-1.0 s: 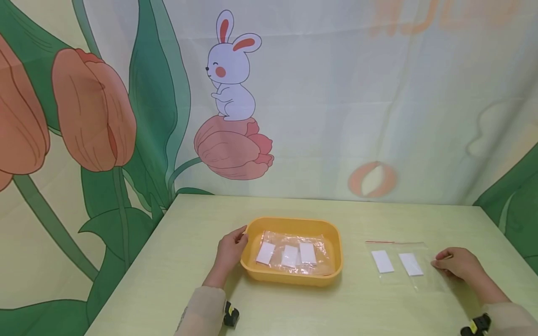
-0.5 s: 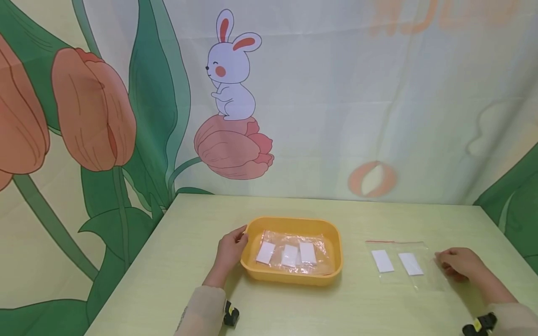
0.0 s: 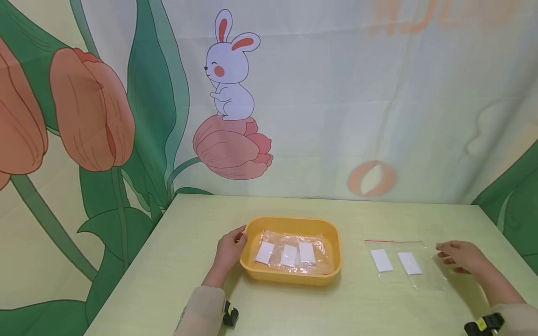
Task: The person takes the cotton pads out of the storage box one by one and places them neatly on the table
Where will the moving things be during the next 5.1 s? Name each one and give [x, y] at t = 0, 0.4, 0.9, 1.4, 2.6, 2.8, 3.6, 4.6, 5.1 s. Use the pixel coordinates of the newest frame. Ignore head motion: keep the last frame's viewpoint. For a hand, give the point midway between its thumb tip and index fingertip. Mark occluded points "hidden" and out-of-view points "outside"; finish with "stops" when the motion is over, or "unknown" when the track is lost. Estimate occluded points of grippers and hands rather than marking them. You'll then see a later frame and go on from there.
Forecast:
right hand: [413, 237] [407, 230] [388, 221] [364, 214] [310, 200] [303, 201] [282, 212] [275, 226] [275, 229]

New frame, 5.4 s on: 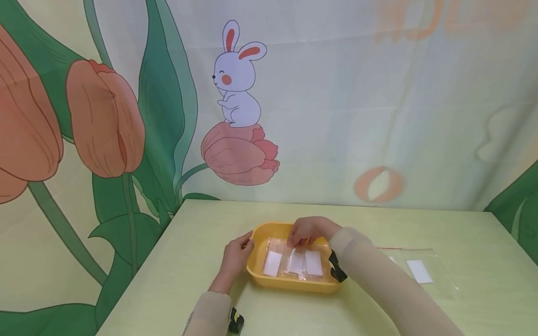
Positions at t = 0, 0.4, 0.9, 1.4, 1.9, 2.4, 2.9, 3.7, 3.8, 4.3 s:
large clear zip bag with cotton pad: [288, 260] [287, 257] [288, 256] [287, 253] [289, 250] [294, 246] [307, 237] [343, 240] [350, 241] [373, 253]
right hand: [283, 237] [280, 232] [277, 229] [275, 224] [275, 222] [279, 217] [293, 209] [327, 212] [333, 213] [356, 221]

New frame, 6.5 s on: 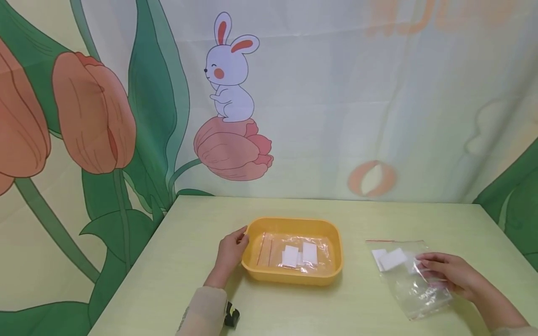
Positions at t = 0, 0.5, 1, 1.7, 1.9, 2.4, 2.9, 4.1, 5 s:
right hand: [396, 251] [400, 256] [405, 258] [404, 262] [404, 262] [405, 261] [404, 251] [376, 223] [330, 212]

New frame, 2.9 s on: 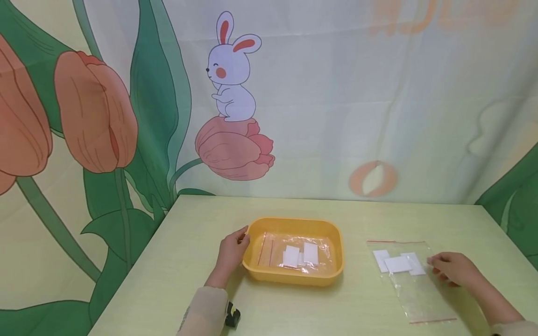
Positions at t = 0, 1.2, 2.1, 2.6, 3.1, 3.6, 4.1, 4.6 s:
right hand: [405, 252] [377, 224] [332, 212] [315, 211] [303, 215] [297, 221] [297, 227] [296, 228]

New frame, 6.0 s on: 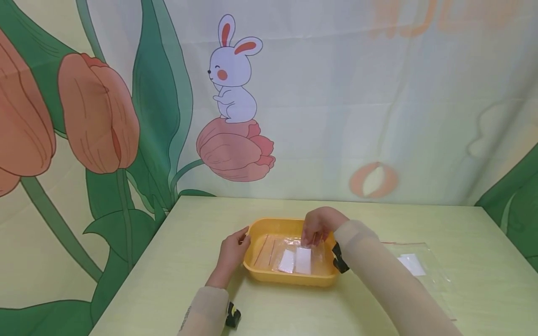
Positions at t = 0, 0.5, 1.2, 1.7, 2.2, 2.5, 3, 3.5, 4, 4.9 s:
small clear zip bag with cotton pad: [309, 260] [307, 258] [303, 250] [305, 242] [308, 232] [311, 228] [319, 225] [334, 224] [361, 227] [399, 252]
right hand: [296, 236] [293, 233] [291, 222] [295, 215] [301, 207] [306, 203] [316, 201] [333, 203] [359, 208] [398, 231]

